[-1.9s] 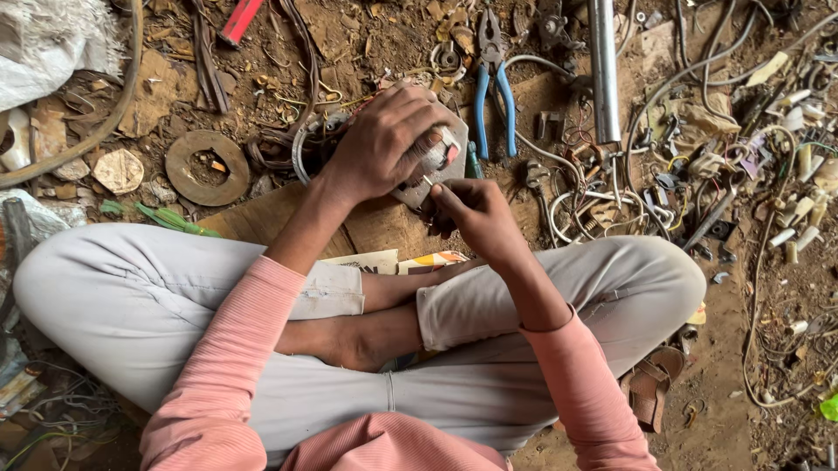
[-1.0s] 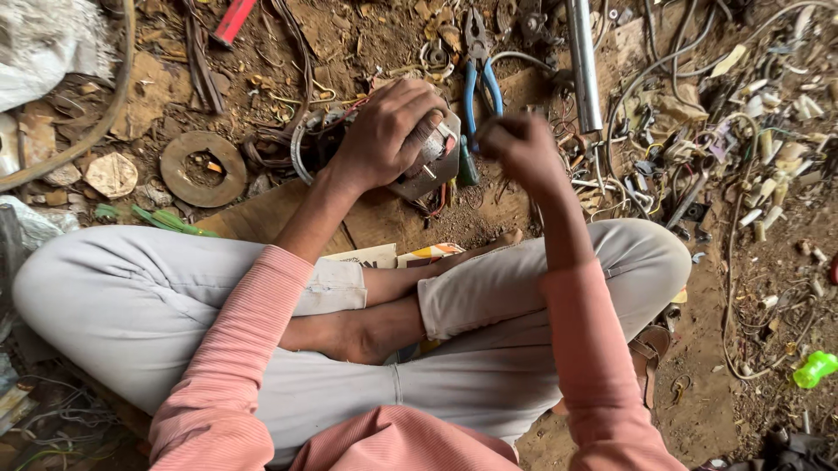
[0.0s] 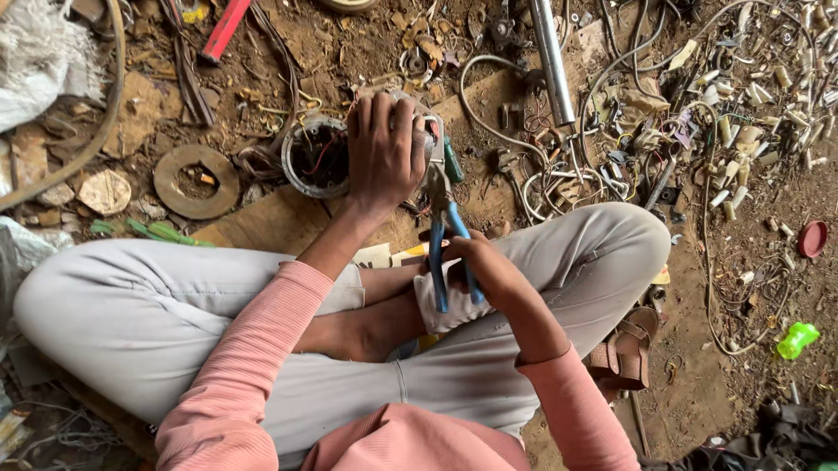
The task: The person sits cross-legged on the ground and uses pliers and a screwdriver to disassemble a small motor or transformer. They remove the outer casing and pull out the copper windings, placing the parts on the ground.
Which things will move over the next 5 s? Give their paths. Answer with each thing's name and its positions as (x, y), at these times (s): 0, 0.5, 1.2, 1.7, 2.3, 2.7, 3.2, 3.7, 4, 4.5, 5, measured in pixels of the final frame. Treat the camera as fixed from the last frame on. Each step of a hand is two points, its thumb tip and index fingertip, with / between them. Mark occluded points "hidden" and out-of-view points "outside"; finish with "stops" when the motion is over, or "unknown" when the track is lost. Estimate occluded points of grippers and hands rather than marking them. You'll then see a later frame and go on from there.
blue-handled pliers: (444, 222) (453, 213) (455, 216) (456, 211) (449, 214) (435, 208) (462, 201) (431, 209) (434, 205) (432, 191) (440, 187)
left hand: (419, 121)/(409, 117) (421, 127)/(408, 118) (425, 125)/(410, 114) (426, 125)/(411, 112) (420, 117)/(412, 101) (417, 112)/(408, 112) (423, 117)/(410, 103) (425, 106)/(420, 104) (423, 98)/(418, 100) (422, 77)/(412, 101) (413, 67)/(405, 78)
right hand: (454, 242)/(444, 241) (459, 249)/(449, 255) (460, 243)/(453, 245) (458, 241)/(457, 248) (439, 230)/(442, 226) (429, 234)/(426, 229) (456, 213)/(462, 241) (405, 233)/(421, 257) (404, 226)/(422, 246) (401, 205)/(407, 218) (419, 212)/(426, 193)

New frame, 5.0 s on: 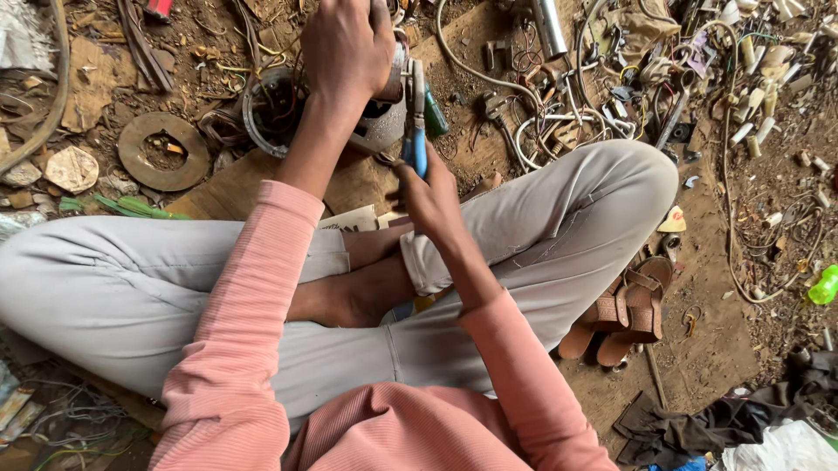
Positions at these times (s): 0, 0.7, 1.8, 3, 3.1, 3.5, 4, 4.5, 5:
small metal motor: (392, 71) (397, 71) (395, 76) (397, 77) (397, 77) (381, 91) (380, 95) (389, 70) (393, 75)
blue-handled pliers: (416, 131) (421, 147) (411, 152) (399, 149) (399, 147) (437, 151) (444, 37) (455, 34) (455, 34)
green-handled screwdriver: (433, 110) (433, 110) (433, 110) (433, 110) (433, 110) (433, 110) (433, 110) (459, 89) (459, 156)
left hand: outside/(370, 8) (376, 32)/(375, 48) (377, 25)/(374, 51) (380, 30)/(377, 56) (383, 31)/(376, 58) (395, 52)/(384, 59) (413, 59)/(398, 50) (414, 123)/(414, 80) (404, 123)/(413, 111)
right hand: (400, 163)/(406, 142) (421, 170)/(423, 181) (406, 183)/(400, 182) (370, 164)/(390, 159) (373, 167)/(384, 161) (435, 161)/(430, 168) (438, 94)/(460, 54) (464, 91)/(461, 93) (449, 161)/(465, 161)

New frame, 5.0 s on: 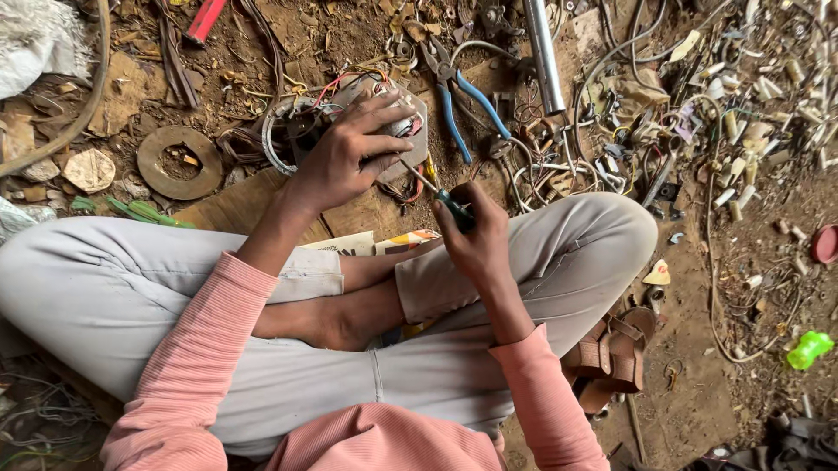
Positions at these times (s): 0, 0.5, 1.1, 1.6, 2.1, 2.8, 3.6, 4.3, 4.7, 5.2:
small metal motor: (393, 120) (391, 120) (395, 119) (400, 128) (402, 132) (382, 123) (375, 127) (375, 126) (386, 130) (383, 126)
green-handled screwdriver: (445, 199) (444, 195) (440, 196) (434, 195) (431, 183) (440, 156) (435, 142) (413, 141) (417, 146) (422, 153)
left hand: (399, 164)/(408, 153) (403, 163)/(406, 154) (400, 162)/(407, 151) (417, 80)/(386, 110) (418, 90)/(389, 118) (365, 141)/(349, 109) (381, 154)/(353, 113) (393, 150)/(368, 93) (374, 118)/(387, 97) (374, 114)/(382, 101)
right hand: (437, 202)/(453, 204) (433, 198)/(451, 199) (429, 198)/(445, 202) (440, 196)/(432, 221) (417, 194)/(429, 189) (398, 152)/(405, 159) (397, 161)/(418, 170) (402, 147)/(398, 167) (405, 154)/(410, 176) (411, 158)/(416, 185)

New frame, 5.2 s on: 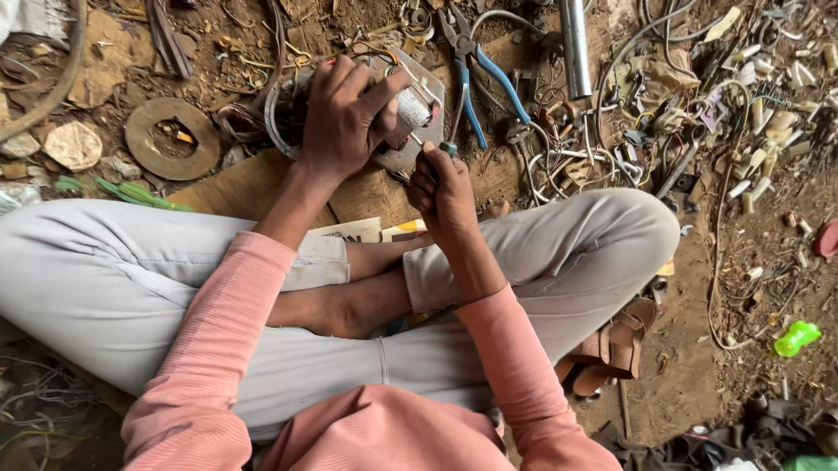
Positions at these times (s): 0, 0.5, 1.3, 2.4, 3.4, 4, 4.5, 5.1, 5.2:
small metal motor: (406, 110) (424, 119) (416, 144) (401, 142) (401, 150) (397, 142) (396, 147) (385, 148) (389, 147)
green-handled screwdriver: (449, 145) (460, 150) (487, 140) (621, 223) (658, 264) (477, 191) (498, 189) (643, 249) (614, 242)
left hand: (397, 97)/(406, 81) (422, 95)/(419, 92) (413, 182)/(409, 106) (422, 177)/(390, 104) (416, 178)/(392, 106) (425, 170)/(391, 96) (426, 173)/(403, 106) (413, 182)/(394, 104) (406, 178)/(394, 111)
right hand: (433, 146)/(437, 176) (441, 149)/(446, 174) (476, 151)/(464, 161) (592, 257)/(585, 231) (576, 240)/(554, 236) (474, 202)/(474, 209) (472, 203)/(460, 204) (556, 241)/(543, 237) (467, 220)/(466, 217)

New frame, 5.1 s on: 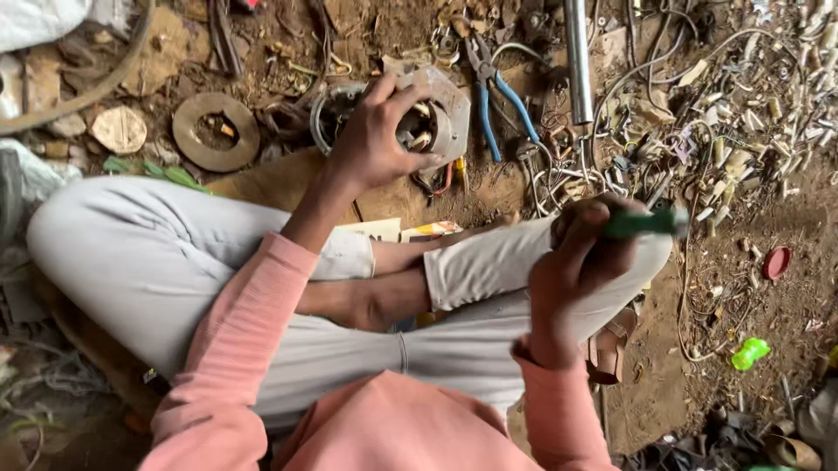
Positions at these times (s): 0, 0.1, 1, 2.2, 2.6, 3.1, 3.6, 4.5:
small metal motor: (422, 128) (422, 129) (413, 100) (429, 104) (468, 133) hidden hidden (457, 111)
green-handled screwdriver: (652, 222) (627, 216) (448, 174) hidden hidden hidden hidden (488, 126)
left hand: (441, 163)/(438, 88) (433, 160)/(431, 97) (418, 100)/(416, 75) (453, 109)/(441, 61) (478, 87)/(473, 83) (494, 64)/(492, 65) (477, 38)/outside (465, 58)/(460, 83)
right hand: (578, 216)/(563, 214) (490, 200)/(486, 201) (476, 112)/(452, 139) (477, 127)/(465, 150) (487, 149)/(488, 171) (478, 140)/(465, 147) (448, 127)/(445, 137) (473, 142)/(480, 150)

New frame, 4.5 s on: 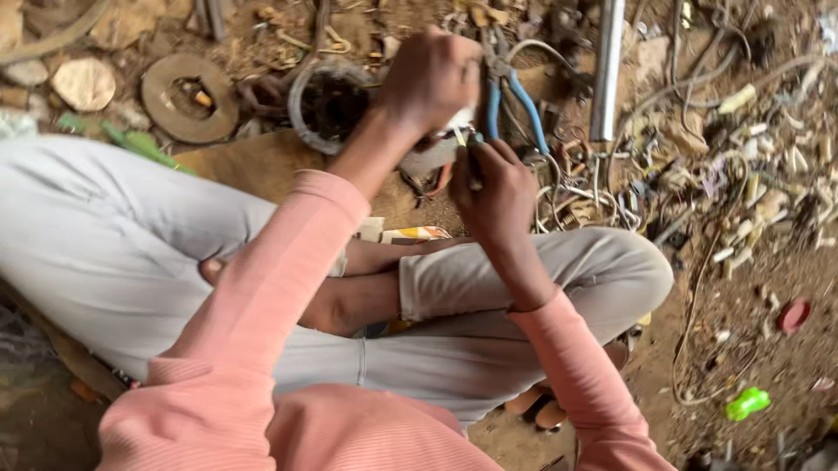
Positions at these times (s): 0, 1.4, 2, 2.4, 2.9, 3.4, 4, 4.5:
blue-handled pliers: (503, 79) (496, 91) (460, 190) (609, 275) (740, 254) (545, 187) (606, 155) (545, 205)
green-handled screwdriver: (477, 139) hidden (487, 158) stops
left hand: (463, 57)/(455, 85) (453, 36)/(446, 67) (421, 46)/(430, 59) (421, 48)/(436, 69) (446, 81)/(436, 74) (444, 147)/(424, 74) (460, 148)/(438, 82) (456, 156)/(432, 89)
right hand: (454, 156)/(462, 165) (491, 126)/(512, 122) (428, 227)/(437, 210) (494, 257)/(514, 236) (598, 253)/(609, 231) (493, 226)/(526, 196) (540, 192)/(554, 166) (525, 208)/(527, 198)

